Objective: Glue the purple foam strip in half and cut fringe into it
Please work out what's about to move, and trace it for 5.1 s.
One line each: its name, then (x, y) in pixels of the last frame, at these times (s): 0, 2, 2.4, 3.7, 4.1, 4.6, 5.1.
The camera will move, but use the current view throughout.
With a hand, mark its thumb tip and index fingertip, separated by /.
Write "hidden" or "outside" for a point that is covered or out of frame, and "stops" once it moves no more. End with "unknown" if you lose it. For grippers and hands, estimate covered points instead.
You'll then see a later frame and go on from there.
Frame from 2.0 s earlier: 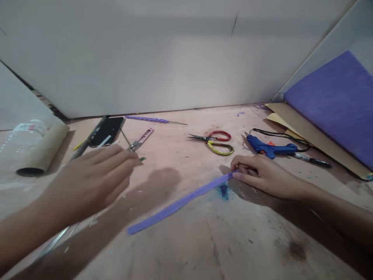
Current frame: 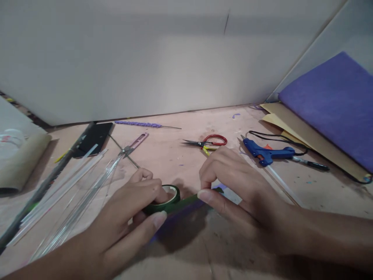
green floral tape roll: (162, 200) (177, 212) (169, 209) (195, 263) (122, 185) (67, 185) (77, 175)
left hand: (161, 211)/(163, 217) (163, 240)/(184, 213) (180, 222)/(182, 226) unknown
right hand: (196, 189)/(208, 199) (197, 205)/(207, 203) (197, 189)/(206, 193) (187, 232)/(189, 222) (201, 159)/(208, 166) (205, 169)/(209, 175) (204, 179)/(209, 185)

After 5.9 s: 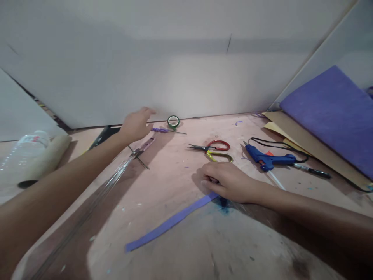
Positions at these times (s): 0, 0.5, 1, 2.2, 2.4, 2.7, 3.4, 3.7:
black smartphone: (110, 135) (116, 137) hidden (188, 205) (188, 207) (177, 190) (176, 178) (176, 179)
left hand: (157, 126)/(155, 118) (127, 136)/(124, 130) unknown
right hand: (206, 182)/(208, 185) (203, 181)/(207, 185) (201, 179)/(207, 183) (203, 194)/(202, 214) (204, 198)/(202, 217) (196, 196)/(195, 200) (199, 208)/(196, 213) (199, 208)/(197, 212)

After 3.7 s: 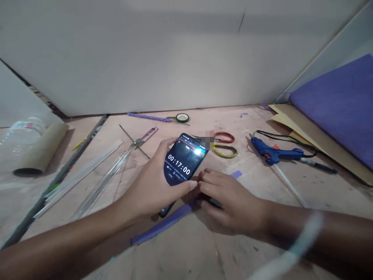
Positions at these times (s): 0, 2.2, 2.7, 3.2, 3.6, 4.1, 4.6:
purple foam strip: (184, 211) (193, 204) (193, 203) (198, 197) (210, 217) (180, 218) (205, 203)
black smartphone: (181, 170) (103, 131) stops
green wire stem: (135, 142) (136, 143) (135, 142) (68, 75) (141, 240) (139, 244) (134, 248)
left hand: (192, 180)/(181, 142) (140, 133)/(137, 127) (148, 125)/(144, 120) (73, 64)/(65, 43) (164, 182)/(168, 166) (162, 175)/(157, 190) (167, 178)/(163, 201)
right hand: (202, 199)/(199, 203) (201, 202)/(198, 206) (200, 202)/(199, 206) (211, 197)/(204, 196) (198, 228)/(196, 215) (186, 216)/(186, 224) (166, 182)/(183, 193)

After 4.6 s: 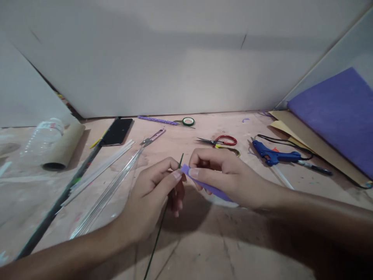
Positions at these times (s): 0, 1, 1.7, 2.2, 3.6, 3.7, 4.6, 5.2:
purple foam strip: (214, 191) (172, 214) (195, 219) (171, 208) (178, 172) (178, 172) (179, 174) (176, 167)
green wire stem: (163, 219) (149, 218) (140, 230) (148, 215) (153, 165) (153, 164) (154, 165) (156, 159)
pink thread snips: (153, 138) (153, 138) (153, 138) (175, 137) (189, 175) (188, 175) (186, 175) (185, 172)
left hand: (182, 171)/(179, 190) (165, 160)/(161, 169) (185, 169)/(177, 171) (177, 160)/(171, 163) (181, 174)/(179, 184) (178, 174)/(179, 183) (181, 175)/(182, 183) (185, 163)/(180, 182)
right hand: (183, 172)/(197, 182) (212, 173)/(216, 180) (177, 141)/(171, 137) (172, 139)/(175, 142) (188, 188)/(196, 187) (188, 190)/(195, 186) (184, 193)/(196, 189) (184, 197)/(196, 187)

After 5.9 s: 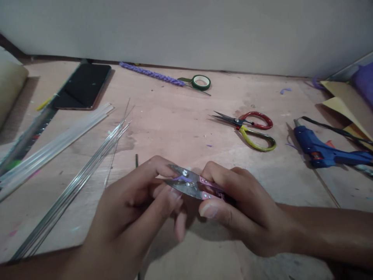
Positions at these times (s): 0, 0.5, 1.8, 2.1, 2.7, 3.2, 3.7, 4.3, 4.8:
purple foam strip: (183, 179) (184, 179) outside hidden hidden hidden hidden hidden (155, 264)
green wire stem: (137, 160) (139, 161) outside hidden hidden hidden hidden hidden outside
pink thread snips: (196, 184) (197, 185) (173, 118) stops
red and yellow scissors: (244, 126) (244, 126) (242, 125) (264, 148) outside outside outside (245, 274) (266, 158)
left hand: (212, 182)/(196, 207) (213, 185)/(201, 205) (198, 194)/(189, 212) (210, 218)/(203, 239) (181, 216)/(190, 243) (188, 229)/(194, 254) (185, 218)/(174, 272) (189, 216)/(179, 261) (180, 159)/(183, 163)
right hand: (190, 226)/(213, 209) (189, 224)/(212, 212) (253, 134)/(247, 126) (238, 159)/(249, 163) unknown

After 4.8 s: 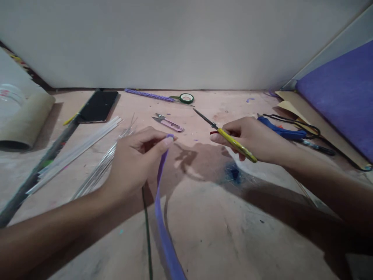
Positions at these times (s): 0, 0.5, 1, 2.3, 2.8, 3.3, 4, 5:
purple foam strip: (160, 208) (181, 179) (182, 176) (175, 183) (152, 206) (152, 157) (168, 163) (165, 173)
green wire stem: (146, 218) (145, 207) (146, 210) (146, 200) (141, 227) (144, 227) hidden (143, 143)
red and yellow scissors: (224, 135) (219, 135) (213, 151) (210, 171) (214, 162) (213, 179) (207, 190) (206, 196)
left hand: (172, 141)/(174, 145) (154, 126)/(149, 131) (154, 126)/(150, 130) (151, 117)/(147, 115) (187, 142)/(179, 157) (184, 151)/(182, 168) (186, 160)/(185, 174) (178, 170)/(183, 189)
right hand: (201, 136)/(233, 146) (210, 139)/(228, 145) (203, 169)/(217, 161) (200, 241)/(206, 193) (196, 178)/(203, 171) (199, 225)/(204, 195) (179, 245)/(200, 193) (190, 228)/(220, 202)

